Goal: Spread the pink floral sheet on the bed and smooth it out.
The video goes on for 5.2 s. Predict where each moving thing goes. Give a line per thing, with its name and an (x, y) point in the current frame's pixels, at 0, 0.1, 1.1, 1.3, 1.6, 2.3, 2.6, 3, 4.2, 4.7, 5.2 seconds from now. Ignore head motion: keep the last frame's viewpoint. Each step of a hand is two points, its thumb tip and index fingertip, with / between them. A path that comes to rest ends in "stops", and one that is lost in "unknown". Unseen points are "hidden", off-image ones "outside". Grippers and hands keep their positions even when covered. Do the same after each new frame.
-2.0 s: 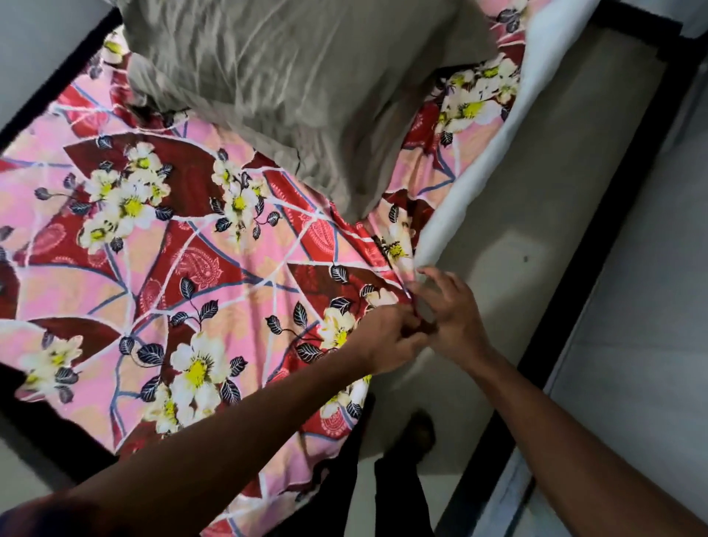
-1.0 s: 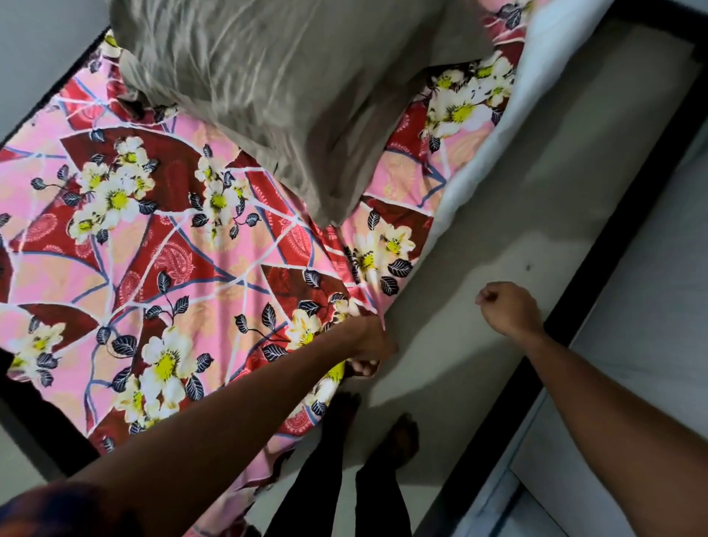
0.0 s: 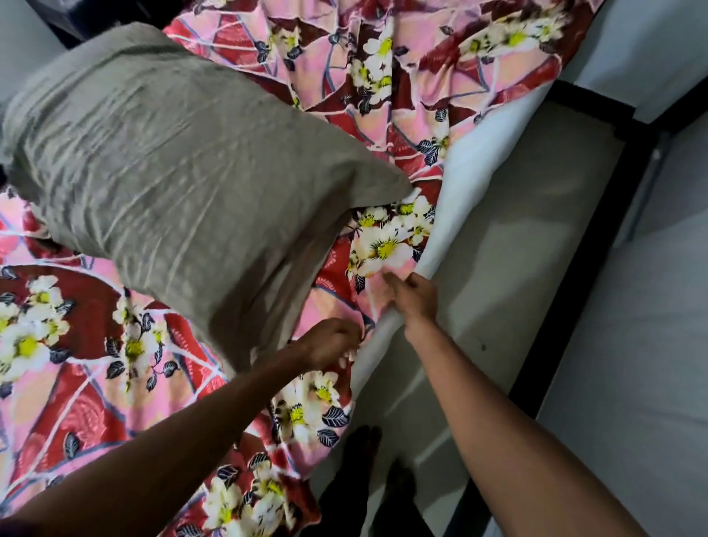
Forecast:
pink floral sheet: (299, 332) (311, 322) (361, 290) (388, 268) (407, 130) (406, 88) (420, 77) (417, 44) (440, 33) (427, 56) (425, 71)
left hand: (355, 345)/(351, 352) (353, 347)/(352, 354) (411, 361)/(396, 365) (426, 354)/(411, 349) (466, 234)/(464, 236) (480, 79)/(458, 73) (514, 98)/(502, 86) (541, 66)/(530, 52) (580, 47)/(572, 23) (530, 118)/(525, 114) (486, 201)/(478, 203)
right hand: (385, 269)/(390, 283) (391, 270)/(392, 274) (462, 287)/(465, 288) (463, 300)/(470, 295) (475, 207)/(476, 206) (544, 122)/(539, 137) (586, 129)/(593, 142) (566, 26)/(564, 41) outside (534, 49)/(545, 43) (494, 155)/(504, 151)

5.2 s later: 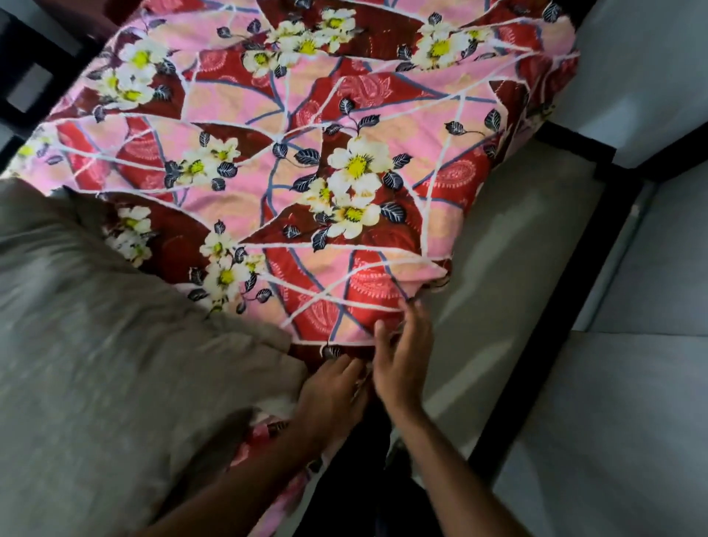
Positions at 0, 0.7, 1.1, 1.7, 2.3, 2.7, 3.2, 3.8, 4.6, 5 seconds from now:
pink floral sheet: (288, 233) (248, 471) outside outside outside outside outside outside outside outside
left hand: (369, 385)/(363, 381) outside/(255, 529) outside outside outside outside outside outside outside outside
right hand: (381, 322)/(401, 304) (310, 515)/(325, 488) outside outside outside outside outside outside outside outside

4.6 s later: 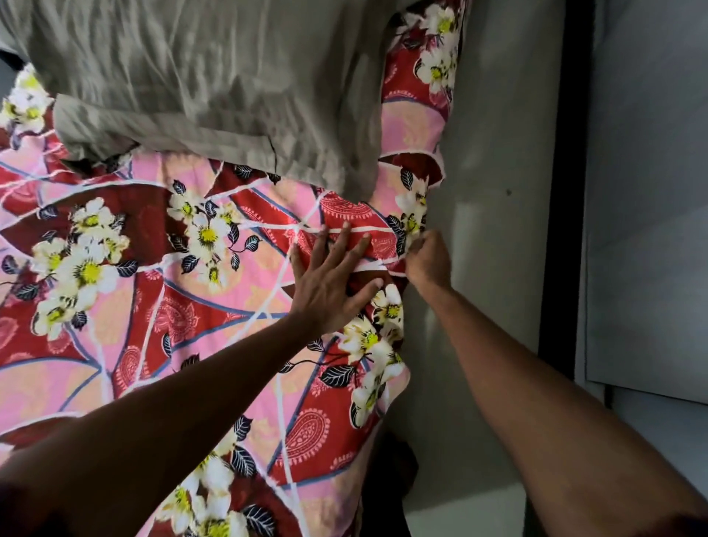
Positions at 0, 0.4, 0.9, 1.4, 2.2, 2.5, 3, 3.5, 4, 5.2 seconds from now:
pink floral sheet: (221, 277) (216, 274) (191, 301) (110, 354) (107, 415) (119, 396) (92, 432) (85, 401) (44, 397) (188, 130)
stack of grey pillows: (221, 77) (221, 77) (221, 77) (221, 77) (221, 77) (221, 77) (221, 77) (221, 77) (221, 77) (229, 25)
left hand: (377, 278)/(364, 232) (392, 330)/(392, 277) (357, 464)/(365, 420) outside outside/(314, 477) outside (237, 431)/(232, 377) outside/(80, 496) (142, 419)/(147, 411) (190, 65)/(224, 79)
right hand: (417, 239)/(418, 242) (442, 227)/(449, 228) (435, 266)/(442, 268) outside/(348, 536) (347, 535)/outside outside (273, 429)/(287, 400) outside/(218, 514) (185, 492)/(174, 463) (316, 51)/(335, 50)

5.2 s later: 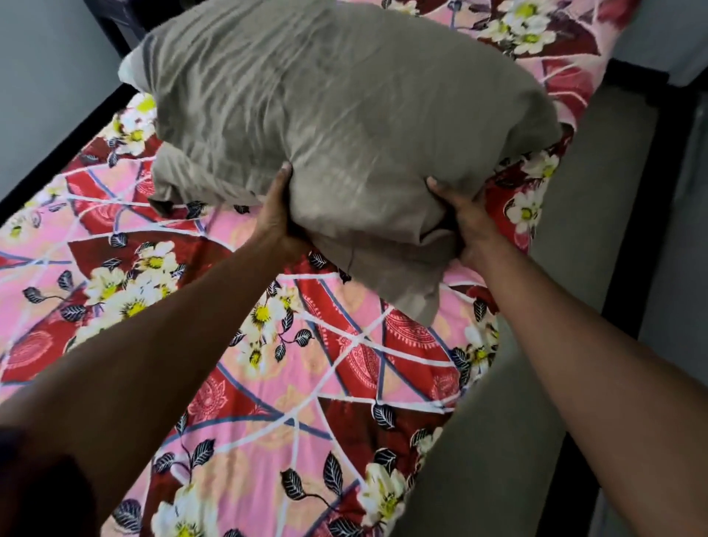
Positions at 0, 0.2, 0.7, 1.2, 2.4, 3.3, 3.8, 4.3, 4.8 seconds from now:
pink floral sheet: (304, 299) (304, 299) (304, 299) (304, 299) outside outside outside outside outside
stack of grey pillows: (343, 127) (344, 115) (135, 156) (82, 352) (134, 414) stops
left hand: (300, 167)/(324, 177) (298, 180)/(314, 183) (36, 259)/(47, 232) outside/(21, 466) outside outside outside outside outside
right hand: (423, 185)/(437, 176) (402, 203)/(402, 200) (205, 321)/(229, 294) (169, 508)/(204, 453) outside outside outside outside outside

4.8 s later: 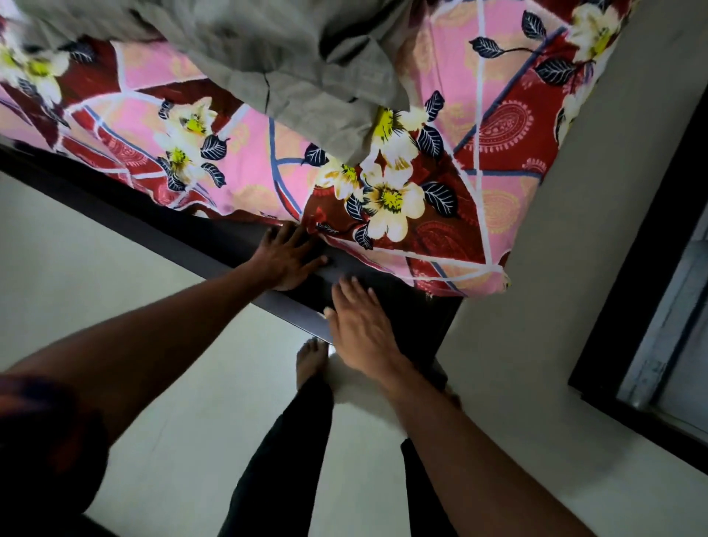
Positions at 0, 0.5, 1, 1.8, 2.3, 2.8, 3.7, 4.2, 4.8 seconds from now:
pink floral sheet: (354, 172) (297, 168) (288, 163) (245, 145) (160, 102) (127, 98) (127, 100) (80, 53) (121, 54)
left hand: (324, 257)/(320, 237) (289, 248)/(300, 234) (268, 258)/(282, 238) (169, 218)/(199, 214) (42, 156)/(76, 159) outside/(6, 115) outside/(31, 96) outside/(29, 72) (26, 70)/(61, 83)
right hand: (332, 306)/(340, 284) (329, 262)/(337, 269) (293, 251)/(310, 245) (212, 220)/(235, 227) (76, 179)/(93, 177) outside (39, 104)/(79, 117) outside/(22, 98) (56, 93)/(86, 109)

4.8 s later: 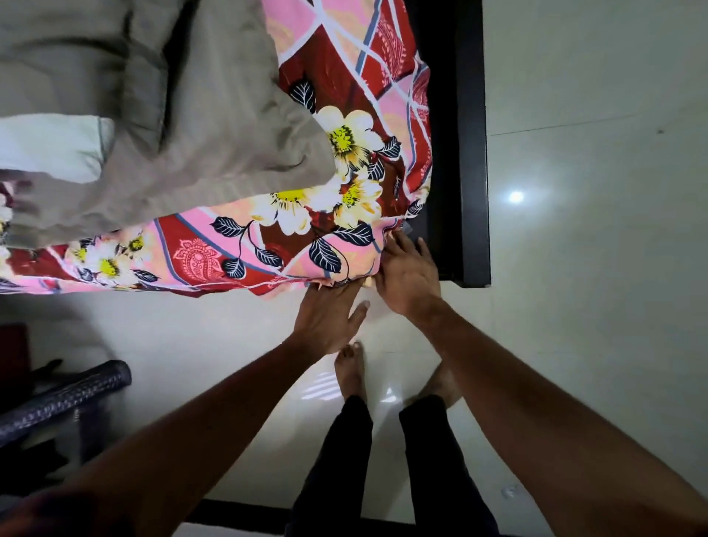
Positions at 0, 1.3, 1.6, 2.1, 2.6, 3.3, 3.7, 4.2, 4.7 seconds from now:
pink floral sheet: (299, 210) (272, 216) (265, 223) (265, 222) (253, 223) (248, 226) (245, 227) (254, 231) (298, 216)
left hand: (364, 304)/(360, 274) (348, 308)/(342, 276) (327, 340)/(330, 307) (322, 318)/(324, 288) (293, 312)/(282, 278) (264, 311)/(254, 279) (266, 308)/(255, 279) (359, 322)/(360, 298) (424, 240)/(400, 224)
right hand: (373, 271)/(373, 234) (357, 306)/(368, 273) (352, 297)/(359, 255) (339, 312)/(331, 282) (311, 317)/(322, 284) (285, 318)/(286, 280) (307, 326)/(306, 280) (385, 289)/(388, 289) (407, 225)/(395, 210)

